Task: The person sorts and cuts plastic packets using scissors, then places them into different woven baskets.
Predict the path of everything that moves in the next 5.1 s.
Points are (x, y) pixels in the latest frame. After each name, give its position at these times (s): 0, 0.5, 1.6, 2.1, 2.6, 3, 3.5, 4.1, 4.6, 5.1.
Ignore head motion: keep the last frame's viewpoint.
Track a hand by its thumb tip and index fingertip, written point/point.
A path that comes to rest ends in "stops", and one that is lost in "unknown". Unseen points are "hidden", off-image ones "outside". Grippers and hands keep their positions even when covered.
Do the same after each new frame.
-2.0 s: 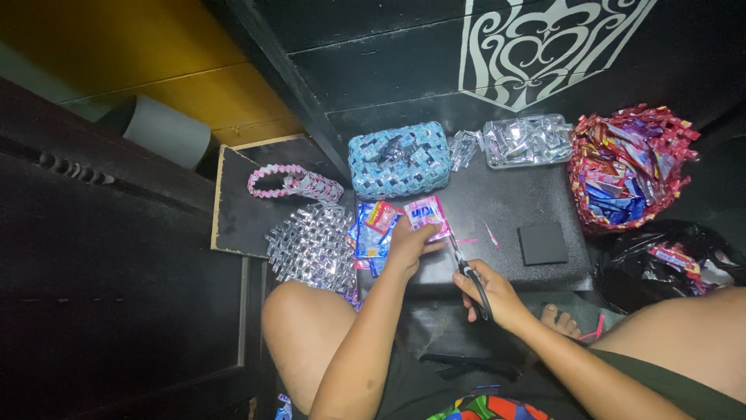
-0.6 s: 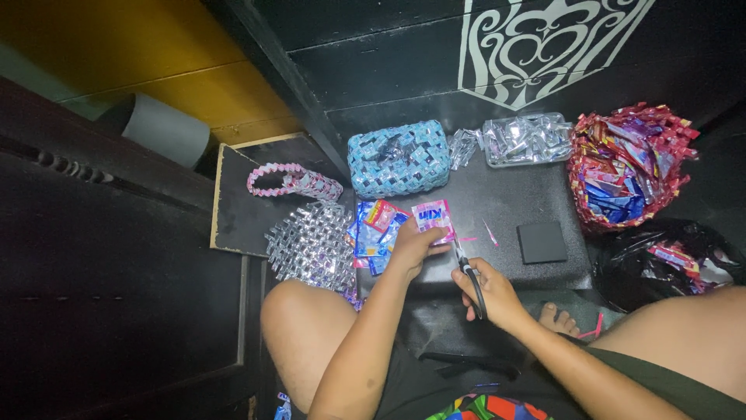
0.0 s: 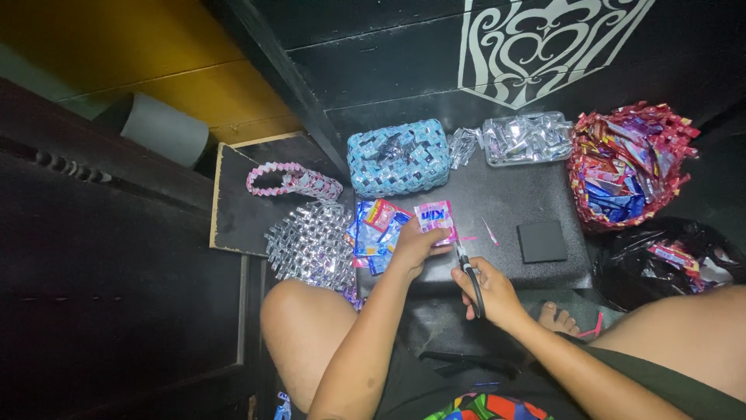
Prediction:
black-handled scissors: (464, 261) (465, 260) (487, 247) (486, 245) (494, 236) (495, 235) (472, 251) (461, 256) stops
pink Klin packet: (435, 222) (439, 226) (448, 225) (447, 224) (454, 241) (454, 233) (433, 210) (448, 216) stops
left hand: (448, 234)/(436, 221) (452, 236)/(440, 225) (449, 232)/(444, 230) (445, 234)/(440, 228) (445, 246)/(439, 233) (444, 240)/(439, 229) (429, 222)/(420, 217) (442, 226)/(434, 219) stops
right hand: (457, 273)/(459, 273) (457, 271)/(460, 271) (472, 253)/(480, 258) (471, 252)/(480, 257) (483, 258)/(501, 248) (484, 259)/(505, 246) (463, 257)/(470, 260) (457, 268)/(458, 265) stops

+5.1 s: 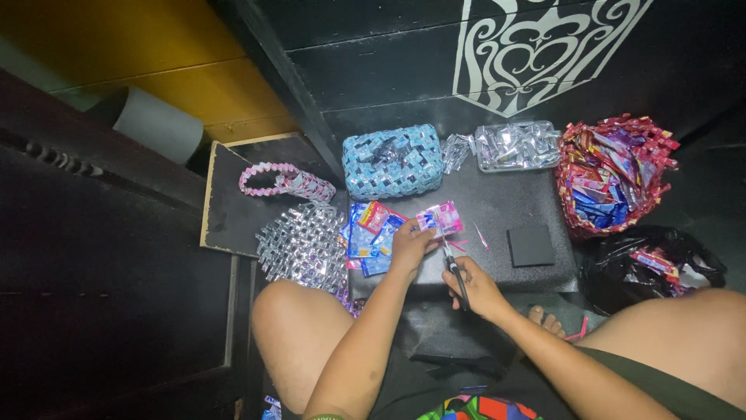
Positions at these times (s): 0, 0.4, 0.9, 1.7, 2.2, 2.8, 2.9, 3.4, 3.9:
black-handled scissors: (451, 260) (455, 257) (455, 256) (483, 237) (496, 229) (574, 200) (583, 202) (596, 201) (537, 221)
pink Klin packet: (438, 219) (445, 225) (444, 225) (430, 203) stops
small pink packet piece: hidden hidden hidden (460, 228) (448, 217) stops
thin pink wrapper strips: (458, 246) (458, 246) (458, 246) (458, 246) (458, 246) (497, 235) (507, 230) (511, 228) hidden
left hand: (433, 230)/(426, 223) (438, 235)/(432, 225) (438, 234)/(431, 224) (430, 233)/(418, 219) (447, 243)/(447, 222) (479, 265)/(483, 241) (486, 264)/(493, 238) (497, 258)/(500, 234) (490, 264)/(497, 232)
right hand: (445, 272)/(449, 268) (449, 267)/(451, 266) (449, 269)/(453, 265) (472, 261)/(488, 250) (481, 254)/(499, 241) (540, 230)/(562, 215) (546, 231)/(568, 218) (543, 230)/(563, 218) (497, 239)/(512, 224)

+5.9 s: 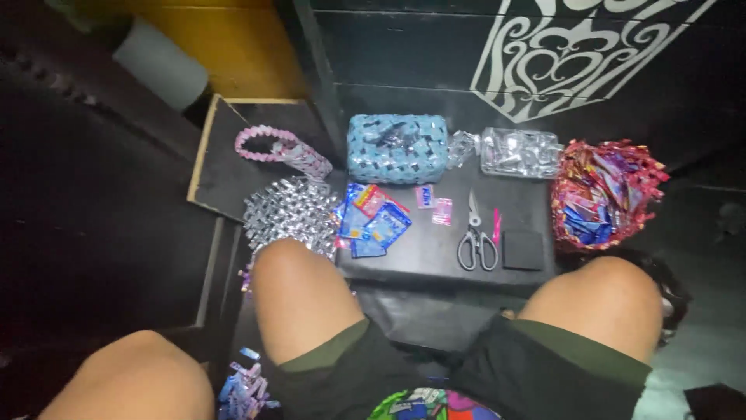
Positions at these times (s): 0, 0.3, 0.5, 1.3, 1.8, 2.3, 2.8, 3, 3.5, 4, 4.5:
blue Klin packet with yellow band: (387, 224) (387, 224) (387, 224) (381, 224) (429, 213) (440, 208) (454, 221) (441, 210) (417, 208) (394, 201) (404, 202)
blue Klin packet: hidden hidden hidden hidden hidden hidden hidden hidden (479, 200) (500, 204) (494, 199)

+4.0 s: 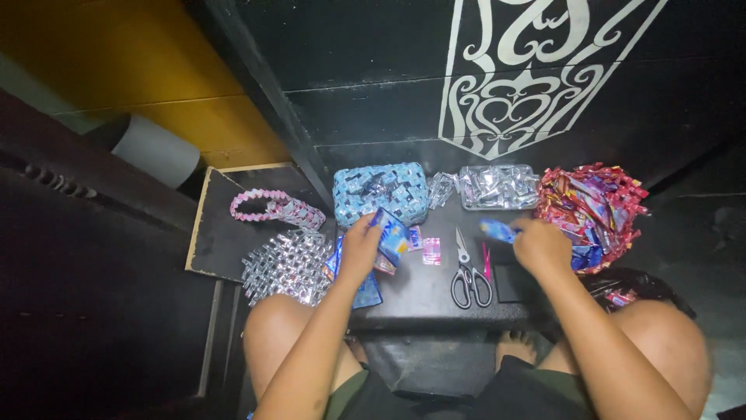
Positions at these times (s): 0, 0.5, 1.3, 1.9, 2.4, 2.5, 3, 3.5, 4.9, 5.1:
black-handled scissors: (466, 271) (466, 271) (466, 271) (466, 271) (466, 271) (466, 271) (466, 271) (461, 262) (432, 281) (437, 275)
blue Klin packet with yellow band: (390, 236) (399, 237) (407, 247) (427, 255) (428, 246) (426, 241) (399, 232) (409, 237) (387, 231) (387, 231)
left hand: (378, 231)/(379, 216) (398, 237)/(390, 220) (412, 246)/(406, 225) (427, 258)/(424, 235) (425, 248)/(422, 241) (419, 244)/(416, 240) (400, 234)/(396, 236) (404, 243)/(416, 231) (400, 218)/(387, 229) (397, 219)/(389, 229)
right hand: (525, 235)/(515, 231) (503, 240)/(513, 241) (499, 246)/(514, 235) (444, 261)/(450, 239) (458, 242)/(451, 231) (457, 239)/(451, 226) (456, 251)/(454, 232) (454, 281)/(462, 270) (436, 297)/(450, 274) (436, 281)/(443, 271)

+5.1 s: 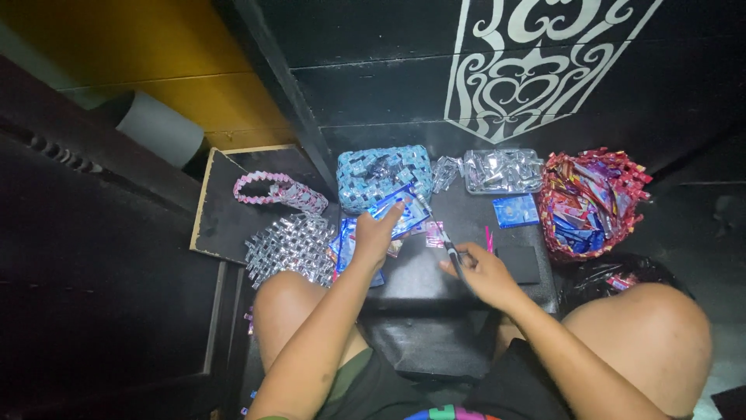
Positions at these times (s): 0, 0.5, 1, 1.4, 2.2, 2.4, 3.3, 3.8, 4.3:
black-handled scissors: (452, 251) (452, 249) (450, 251) (447, 253) (447, 253) (448, 253) (464, 245) (475, 237) (484, 229)
blue Klin packet with yellow band: (397, 211) (398, 211) (397, 211) (397, 213) (396, 220) (399, 218) (398, 226) (421, 249) (434, 227)
left hand: (408, 200)/(398, 211) (414, 214)/(401, 220) (412, 216)/(399, 222) (413, 219)/(399, 226) (418, 227)/(403, 229) (416, 227)/(401, 231) (423, 225)/(399, 229) (435, 256)/(427, 245) (438, 241)/(429, 230)
right hand: (444, 265)/(452, 256) (451, 250)/(452, 267) (447, 252)/(449, 270) (444, 259)/(445, 273) (443, 259)/(442, 272) (442, 260)/(443, 273) (452, 251)/(452, 255) (450, 252)/(465, 233) (460, 248)/(473, 231)

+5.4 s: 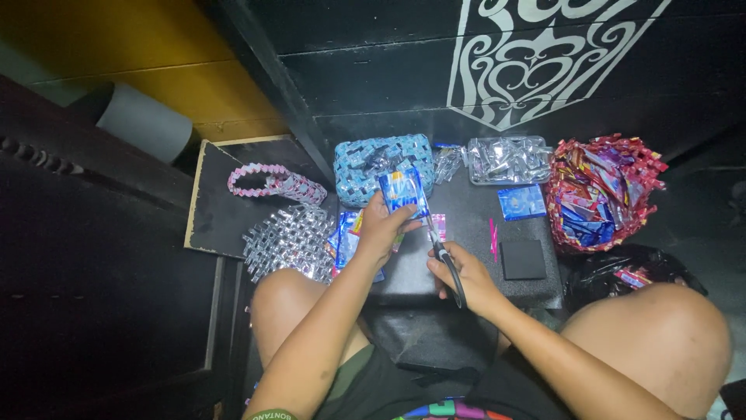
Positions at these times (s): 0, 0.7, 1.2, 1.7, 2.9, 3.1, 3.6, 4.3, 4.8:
black-handled scissors: (441, 252) (441, 251) (439, 252) (441, 249) (448, 243) (472, 226) (483, 221) (446, 246) (437, 249)
blue Klin packet with yellow band: (402, 195) (404, 195) (402, 195) (410, 202) (421, 211) (429, 215) (441, 230) (401, 198) (408, 202)
left hand: (415, 206)/(400, 196) (416, 207)/(402, 197) (416, 206)/(402, 196) (424, 215)/(410, 201) (433, 225)/(421, 210) (435, 232)/(427, 222) (444, 236)/(438, 219) (411, 209)/(404, 204) (416, 210)/(408, 202)
right hand: (430, 261)/(429, 258) (428, 259)/(430, 259) (429, 260)/(431, 262) (431, 258)/(432, 259) (436, 251)/(441, 253) (451, 236)/(465, 231) (457, 238)/(475, 221) (431, 255)/(438, 248) (427, 256)/(427, 260)

